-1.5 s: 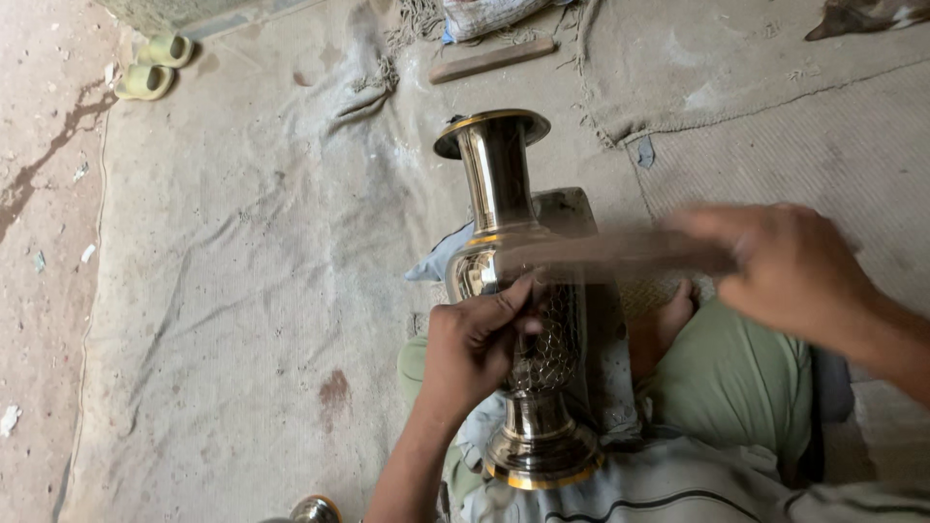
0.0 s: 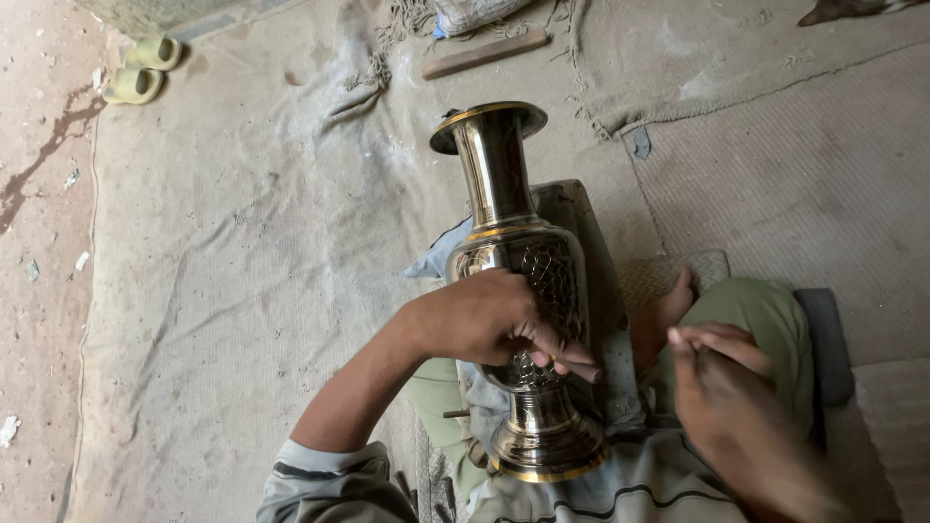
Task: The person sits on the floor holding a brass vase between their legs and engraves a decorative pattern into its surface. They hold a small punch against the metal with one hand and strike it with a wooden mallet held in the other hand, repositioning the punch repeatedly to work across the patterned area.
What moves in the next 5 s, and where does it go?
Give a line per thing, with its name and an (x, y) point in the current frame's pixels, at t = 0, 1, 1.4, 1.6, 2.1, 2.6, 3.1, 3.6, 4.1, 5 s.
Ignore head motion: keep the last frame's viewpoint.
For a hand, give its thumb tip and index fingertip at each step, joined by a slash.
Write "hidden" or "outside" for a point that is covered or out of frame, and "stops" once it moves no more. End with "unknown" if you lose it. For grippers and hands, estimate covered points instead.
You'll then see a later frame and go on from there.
wooden mallet stick: (734, 407) (634, 282) (676, 192) (675, 191) (626, 261) (540, 138) (605, 171) (563, 164) (568, 153) (686, 211)
small metal punch with red band: (573, 365) (531, 288) (537, 287) (541, 292) (535, 304) (484, 310) (471, 294) (472, 297) (499, 284) (547, 287)
left hand: (539, 358)/(574, 366) (520, 315)/(531, 257) (528, 315)/(546, 265) (531, 316)/(549, 270) (529, 321)/(546, 279) (499, 320)/(473, 284) (499, 305)/(450, 268) (497, 297)/(443, 269) (511, 296)/(487, 258) (533, 305)/(551, 275)
right hand: (670, 335)/(681, 328) (667, 317)/(679, 268) (658, 281)/(657, 231) (668, 276)/(663, 244) (671, 275)/(656, 236) (616, 204)/(583, 185) (644, 162)/(584, 156) (563, 164)/(510, 157) (623, 177)/(589, 165) (671, 264)/(671, 223)

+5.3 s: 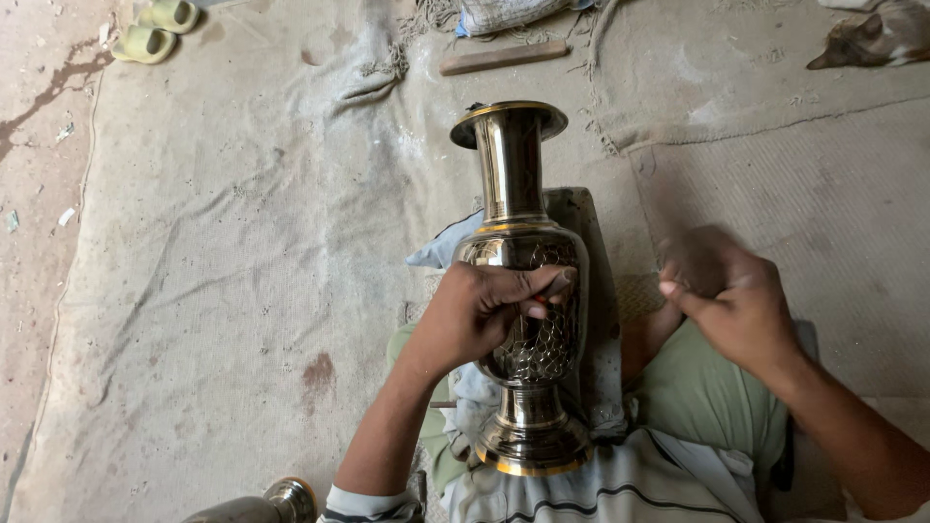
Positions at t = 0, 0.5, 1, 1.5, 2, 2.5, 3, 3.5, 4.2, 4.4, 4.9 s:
wooden mallet stick: (683, 235) (637, 270) (683, 281) (694, 236) (617, 214) (541, 91) (608, 161) (511, 149) (632, 253) (640, 252) (673, 187)
small metal punch with red band: (554, 288) (558, 275) (559, 287) (534, 278) (519, 268) (472, 291) (474, 290) (480, 299) (539, 283) (544, 288) (516, 281)
left hand: (542, 306)/(560, 268) (541, 299)/(574, 255) (523, 298)/(569, 275) (522, 293)/(544, 255) (509, 288)/(521, 254) (490, 297)/(465, 270) (495, 298)/(475, 278) (500, 304)/(465, 274) (528, 311)/(555, 258) (519, 312)/(563, 268) (512, 305)/(525, 257)
right hand: (669, 291)/(662, 262) (661, 304)/(660, 268) (662, 309)/(670, 291) (662, 291)/(674, 255) (643, 247)/(630, 209) (581, 170)/(530, 124) (618, 159)/(555, 157) (577, 187)/(536, 136) (653, 294)/(656, 252) (654, 292)/(669, 240) (642, 263)/(647, 229)

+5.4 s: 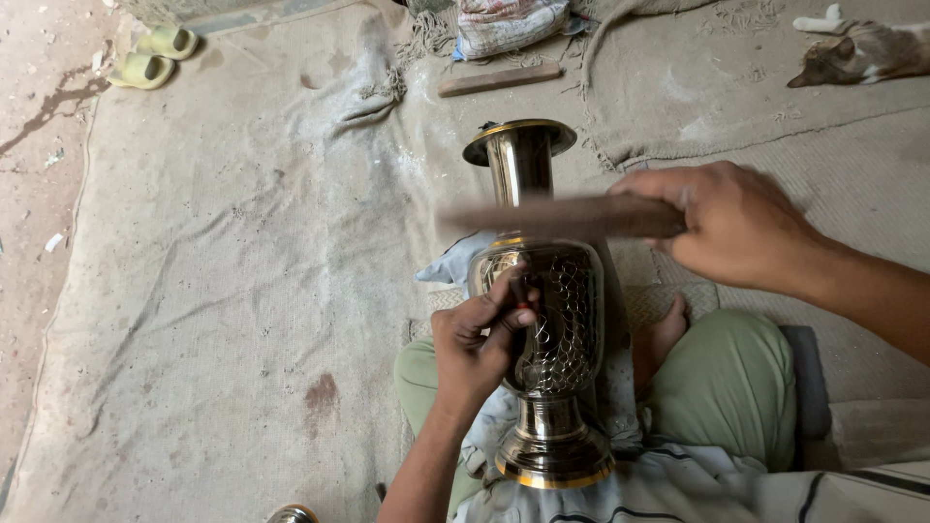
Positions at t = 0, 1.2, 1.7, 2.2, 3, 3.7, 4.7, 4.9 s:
wooden mallet stick: (603, 218) (662, 176) (563, 201) (646, 126) (682, 301) (819, 358) (703, 307) (703, 284)
small metal punch with red band: (519, 292) (510, 305) (519, 305) (543, 292) (602, 297) (616, 319) (535, 188) (567, 200)
left hand: (529, 312)/(520, 267) (535, 311)/(491, 276) (532, 310)/(507, 280) (550, 305)/(538, 266) (573, 319)/(613, 280) (576, 333)/(632, 311) (542, 211)/(545, 168) (566, 219)/(580, 184)
right hand: (645, 238)/(620, 214) (657, 176)/(645, 168) (675, 201)/(592, 172) (681, 208)/(670, 182) (724, 332)/(713, 296) (714, 362)/(727, 353) (666, 358)/(672, 332) (669, 338)/(679, 303)

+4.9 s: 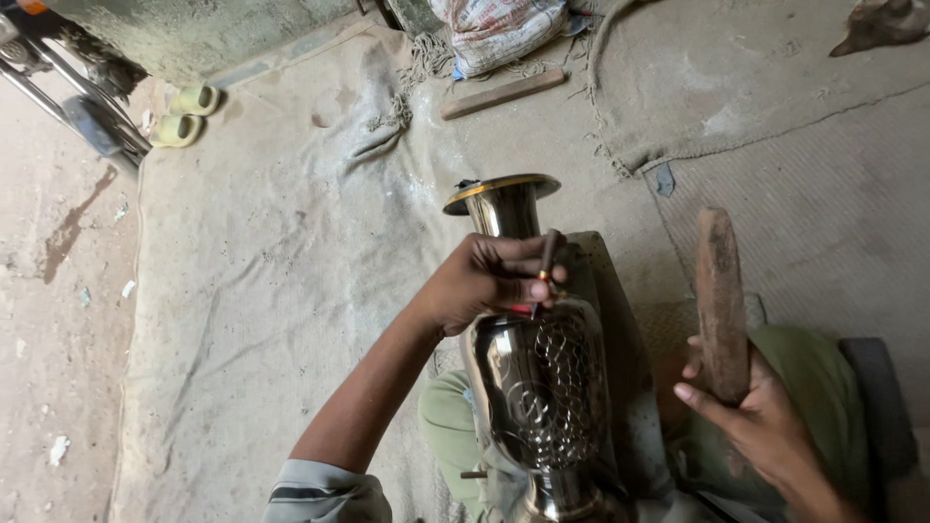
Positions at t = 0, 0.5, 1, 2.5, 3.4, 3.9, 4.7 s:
wooden mallet stick: (722, 327) (709, 238) (686, 164) (663, 217) (685, 290) (796, 337) (749, 236)
small metal punch with red band: (545, 266) (563, 266) (538, 266) (569, 282) (583, 293) (597, 326) (553, 281)
left hand: (543, 290)/(559, 245) (554, 291)/(582, 257) (542, 293)/(551, 248) (563, 311)/(579, 274) (567, 321)/(595, 298) (565, 338)/(612, 324) (551, 310)/(568, 287)
right hand: (687, 391)/(698, 347) (674, 309)/(671, 272) (665, 249)/(654, 211) (677, 287)/(659, 245) (684, 326)/(690, 291) (702, 345)/(717, 338) (692, 305)/(698, 295)

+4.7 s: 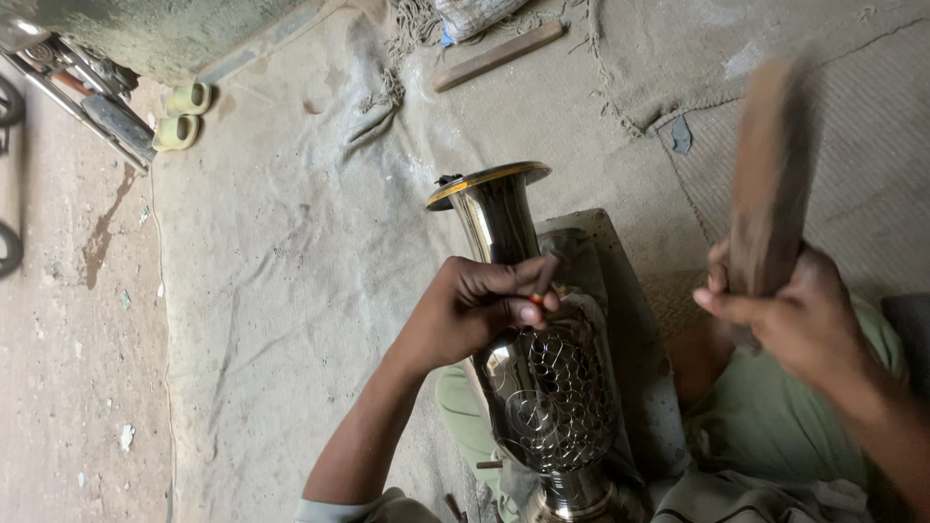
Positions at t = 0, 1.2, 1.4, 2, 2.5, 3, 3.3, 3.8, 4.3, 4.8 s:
wooden mallet stick: (767, 211) (665, 246) (668, 203) (683, 289) (841, 401) (710, 300) (696, 273) (701, 183) (633, 228) (639, 199)
small metal punch with red band: (542, 283) (551, 291) (545, 283) (579, 312) (577, 346) (550, 297) (552, 301) (532, 301) (508, 304) (488, 312)
left hand: (541, 316)/(559, 290) (549, 328)/(560, 277) (547, 318)/(554, 267) (559, 336)/(596, 303) (540, 352)/(600, 343) (541, 332)/(563, 278) (541, 330)/(564, 283) (534, 327)/(547, 294) (521, 327)/(521, 292) (511, 332)/(493, 296)
right hand: (703, 292)/(710, 280) (730, 275)/(692, 239) (676, 278)/(677, 235) (725, 319)/(720, 282) (733, 338)/(739, 355) (700, 339)/(714, 316) (700, 318)/(710, 274) (673, 281)/(668, 240) (713, 246)/(661, 220) (711, 209)/(631, 184)

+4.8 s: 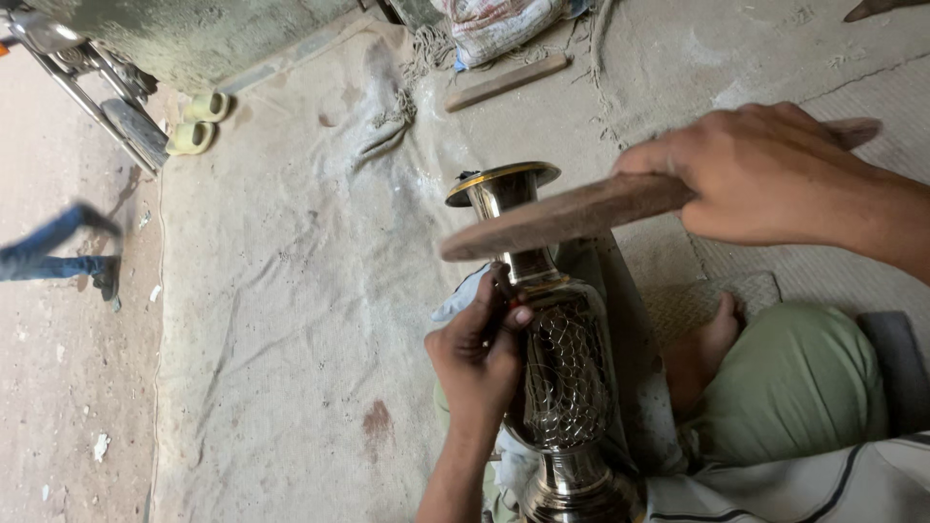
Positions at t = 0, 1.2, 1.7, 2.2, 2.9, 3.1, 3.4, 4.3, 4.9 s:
wooden mallet stick: (639, 193) (718, 263) (705, 353) (720, 239) (623, 219) (631, 211) (652, 200) (717, 245) (778, 238)
small metal punch with red band: (503, 289) (574, 294) (580, 328) (541, 299) (496, 321) (489, 325) (502, 311) (564, 309) (555, 321)
left hand: (523, 308)/(508, 276) (560, 318)/(584, 275) (541, 334)/(597, 318) (542, 316)/(555, 276) (512, 329)/(486, 298) (515, 333)/(482, 306) (523, 323)/(491, 282) (547, 329)/(572, 284) (535, 332)/(572, 304)
right hand: (701, 201)/(633, 181) (691, 306)/(698, 289) (711, 336)/(723, 313) (697, 287)/(701, 258) (686, 228)/(616, 209) (678, 209)/(627, 205) (720, 210)/(700, 184) (699, 302)/(691, 274) (701, 321)/(708, 304)

